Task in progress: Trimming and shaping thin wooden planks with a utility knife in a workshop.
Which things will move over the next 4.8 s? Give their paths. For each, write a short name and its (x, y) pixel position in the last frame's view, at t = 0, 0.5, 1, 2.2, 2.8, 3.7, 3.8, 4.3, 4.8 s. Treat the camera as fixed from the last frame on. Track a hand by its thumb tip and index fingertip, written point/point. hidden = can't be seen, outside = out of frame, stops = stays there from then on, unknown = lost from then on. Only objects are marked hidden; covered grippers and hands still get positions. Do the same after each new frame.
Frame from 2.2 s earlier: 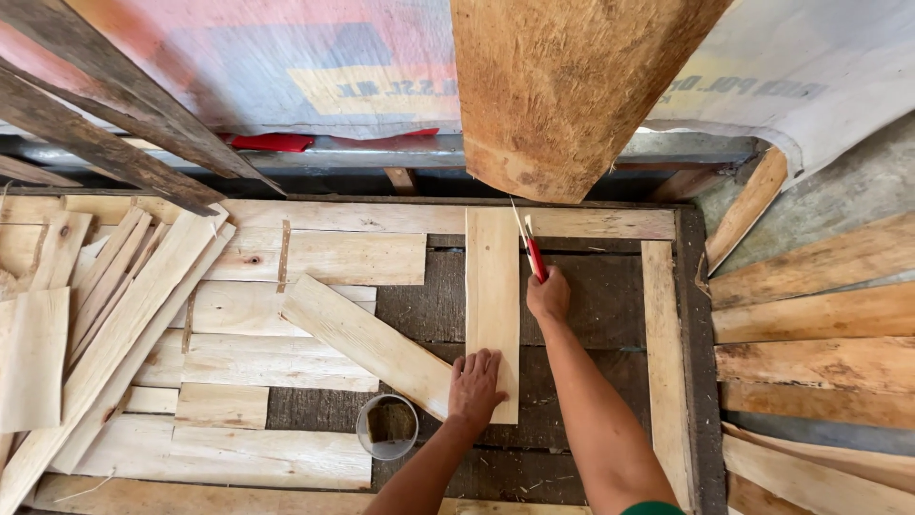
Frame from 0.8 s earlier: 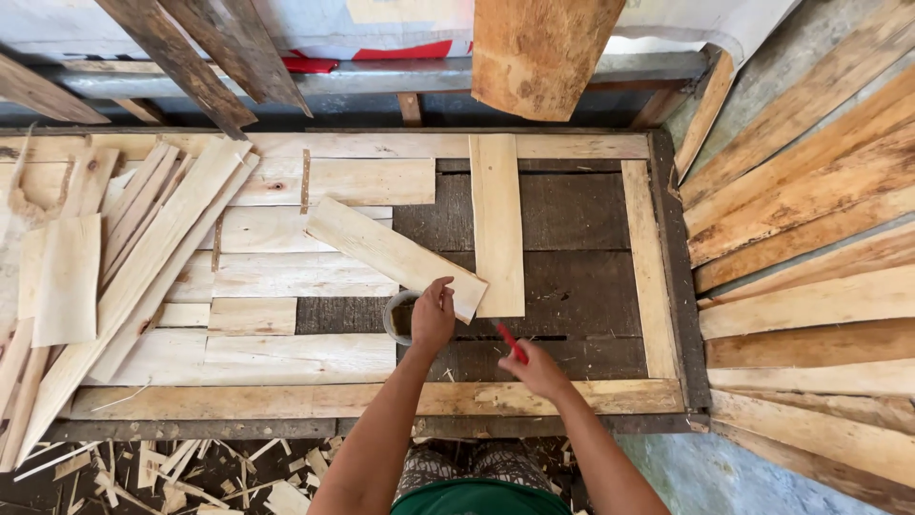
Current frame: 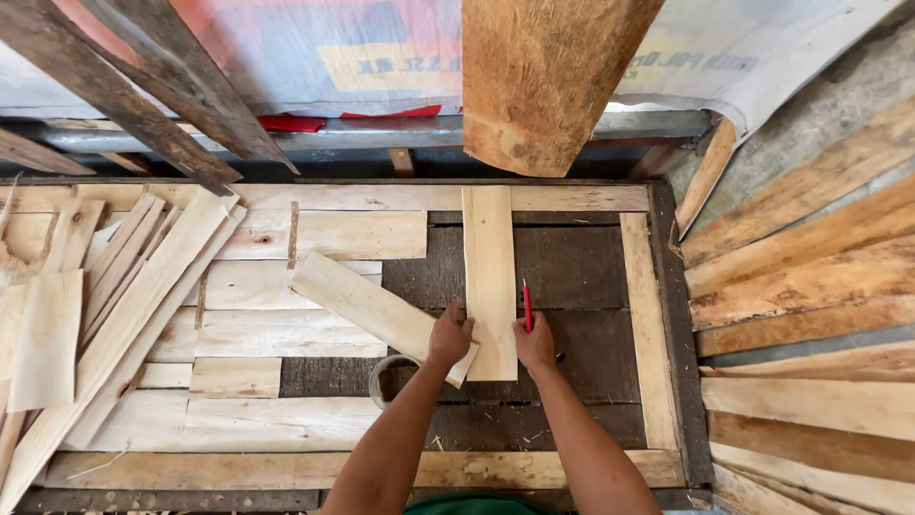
red utility knife: (528, 305) (563, 294) (587, 271) (624, 242) (629, 239) (619, 238) stops
thin yellowish wooden plank: (489, 283) (507, 280) (485, 286) (512, 234) (522, 223) stops
left hand: (472, 320)/(461, 304) (475, 299)/(463, 290) (448, 272)/(448, 274) (425, 252)/(421, 246) (439, 244)/(434, 239) (437, 243)/(431, 238) (438, 243)/(432, 238) (441, 242)/(430, 243) (440, 243)/(432, 247)
right hand: (514, 321)/(522, 323) (544, 309)/(550, 308) (577, 285)/(579, 277) (607, 250)/(611, 248) (614, 243)/(622, 238) stops

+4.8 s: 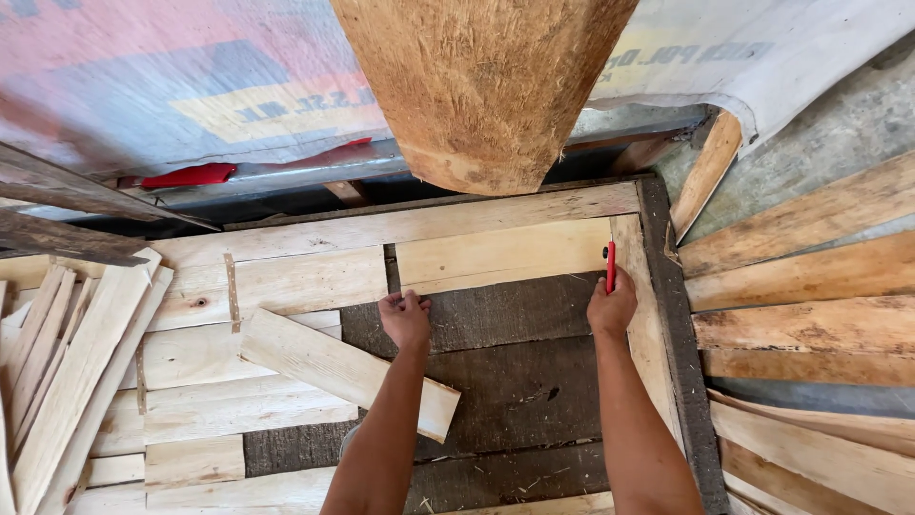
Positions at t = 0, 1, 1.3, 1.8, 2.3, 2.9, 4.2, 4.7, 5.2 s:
red utility knife: (610, 266) (610, 266) (610, 266) (613, 266) (625, 275) (649, 282) (638, 263) (637, 272) (635, 272)
thin yellowish wooden plank: (503, 256) (501, 256) (502, 256) (502, 260) (501, 268) (506, 281) (501, 268) (506, 265) (506, 262)
left hand: (410, 289)/(403, 293) (409, 292)/(403, 294) (407, 291)/(398, 292) (405, 287)/(402, 296) (403, 296)/(404, 290) (395, 304)/(396, 286) (405, 291)/(393, 278) (422, 302)/(409, 289) (422, 299)/(410, 284)
right hand: (604, 277)/(613, 262) (603, 277)/(612, 262) (604, 277)/(612, 263) (605, 277)/(612, 265) (610, 277)/(618, 271) (624, 279)/(625, 272) (624, 266)/(625, 261) stops

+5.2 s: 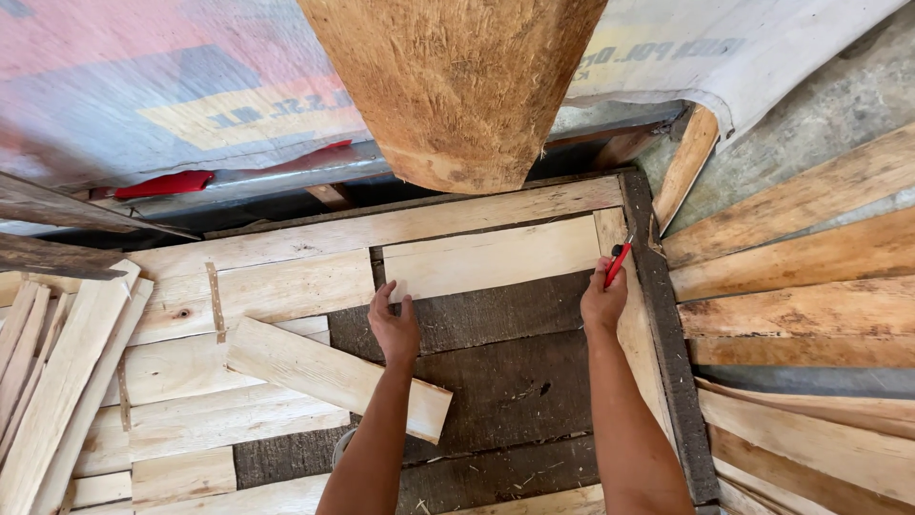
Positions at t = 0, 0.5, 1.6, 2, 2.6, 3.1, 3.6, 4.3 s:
thin yellowish wooden plank: (490, 257) (490, 256) (489, 254) (490, 256) (491, 258) (491, 262) (462, 260) (488, 263)
left hand: (407, 297)/(395, 283) (409, 298)/(397, 283) (404, 300)/(398, 284) (393, 304)/(392, 284) (403, 304)/(396, 287) (393, 311)/(395, 291) (359, 294)/(367, 296) (389, 274)/(374, 257)

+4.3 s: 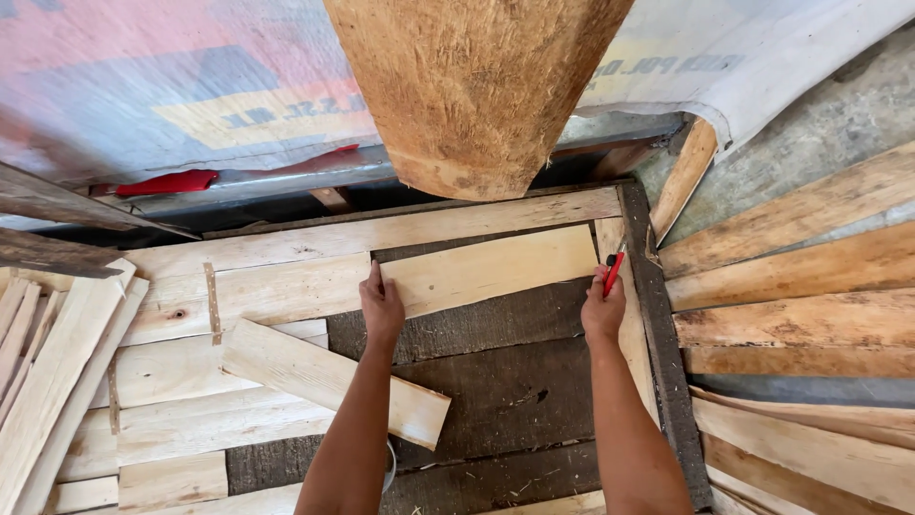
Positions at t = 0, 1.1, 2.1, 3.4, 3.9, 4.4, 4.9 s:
red utility knife: (613, 272) (613, 276) (517, 294) (440, 275) (440, 272) stops
left hand: (389, 279)/(374, 262) (420, 299)/(402, 273) (432, 294)/(423, 267) (427, 294)/(416, 268) (428, 294)/(417, 268) (429, 299)/(429, 268) (433, 295)/(431, 269)
right hand: (599, 275)/(597, 267) (599, 279)/(600, 271) (513, 305)/(517, 284) (443, 298)/(447, 261) stops

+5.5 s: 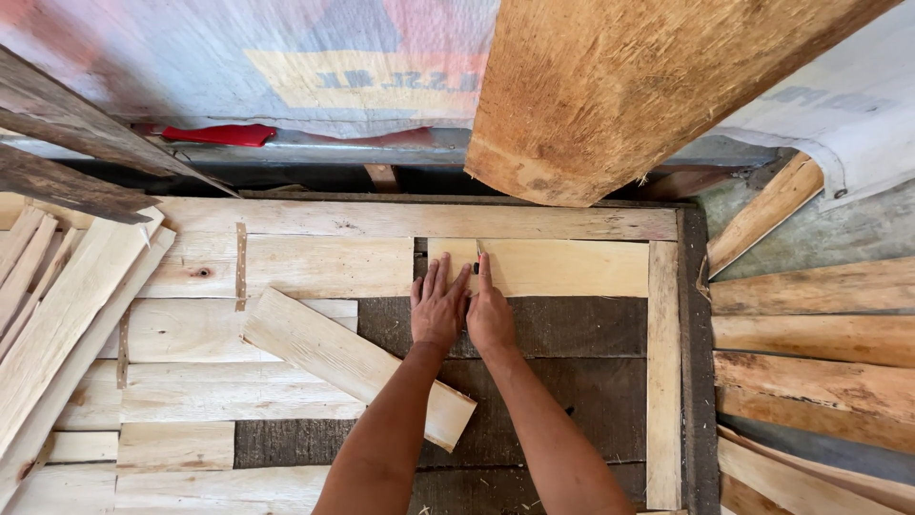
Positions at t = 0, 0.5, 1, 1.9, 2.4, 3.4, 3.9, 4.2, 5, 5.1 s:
red utility knife: (480, 265) (479, 272) (480, 293) (485, 278) (481, 262) (479, 262) (480, 292) (481, 315) (484, 262) (484, 261)
right hand: (475, 292)/(491, 251) (475, 300)/(490, 261) (476, 323)/(491, 280) (483, 305)/(497, 265) (476, 290)/(493, 251) (471, 288)/(490, 251) (474, 324)/(490, 280) (476, 351)/(490, 305) (480, 289)/(494, 249) (480, 287)/(493, 248)

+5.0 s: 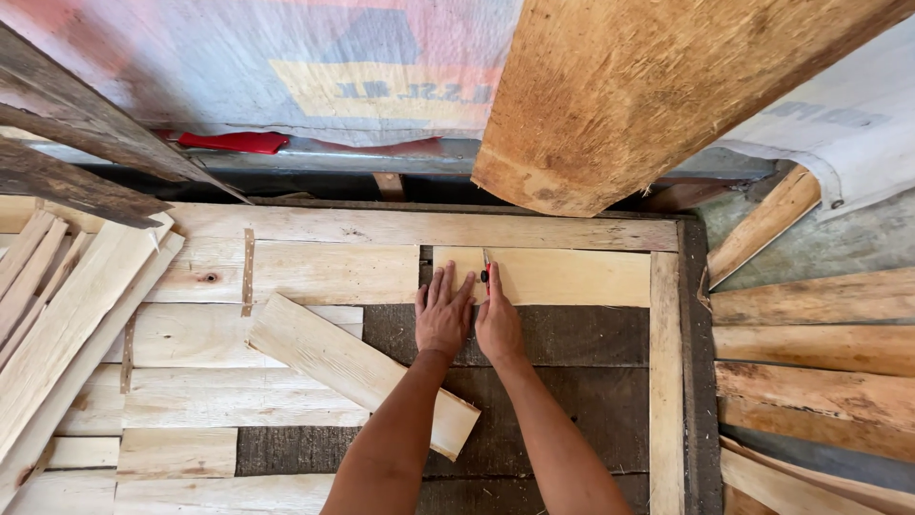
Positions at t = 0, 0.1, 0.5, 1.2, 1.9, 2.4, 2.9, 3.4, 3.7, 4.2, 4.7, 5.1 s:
red utility knife: (489, 273) (489, 272) (486, 271) (485, 301) (490, 287) (488, 272) (486, 269) (487, 293) (488, 327) (524, 296) (525, 278) (524, 277)
thin yellowish wooden plank: (542, 276) (542, 276) (541, 276) (540, 277) (542, 277) (541, 277) (541, 276) (543, 276) (556, 276) (566, 282) stops
left hand: (472, 298)/(472, 271) (473, 298)/(472, 271) (473, 299)/(473, 273) (472, 299)/(471, 272) (471, 300)/(471, 273) (473, 299)/(472, 272) (473, 298)/(473, 271) (474, 297)/(473, 271) (473, 297)/(473, 270) (473, 300)/(469, 273) (470, 302)/(452, 273) (452, 304)/(426, 267)
right hand: (485, 300)/(499, 261) (485, 298)/(497, 260) (477, 297)/(497, 260) (478, 333)/(495, 290) (488, 316)/(501, 274) (484, 298)/(498, 259) (480, 295)/(497, 257) (481, 322)/(497, 281) (483, 361)/(496, 316) (519, 319)/(538, 287) (522, 303)/(540, 267) (521, 301)/(538, 265)

